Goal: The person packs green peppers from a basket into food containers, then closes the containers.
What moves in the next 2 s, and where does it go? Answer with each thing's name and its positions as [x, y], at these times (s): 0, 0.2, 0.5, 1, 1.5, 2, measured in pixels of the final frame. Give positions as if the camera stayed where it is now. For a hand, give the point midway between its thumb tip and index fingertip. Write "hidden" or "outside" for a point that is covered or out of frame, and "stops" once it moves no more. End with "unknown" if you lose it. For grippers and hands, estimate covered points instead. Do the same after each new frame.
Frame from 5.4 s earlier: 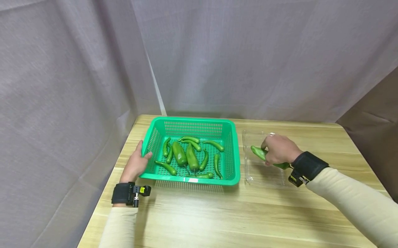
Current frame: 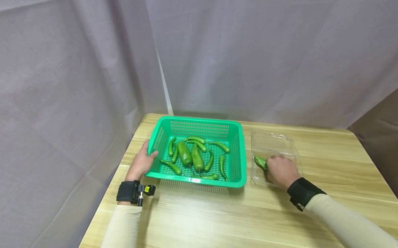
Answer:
right hand: [276, 170] [277, 171] [270, 160] [241, 143] [211, 157] [202, 163]

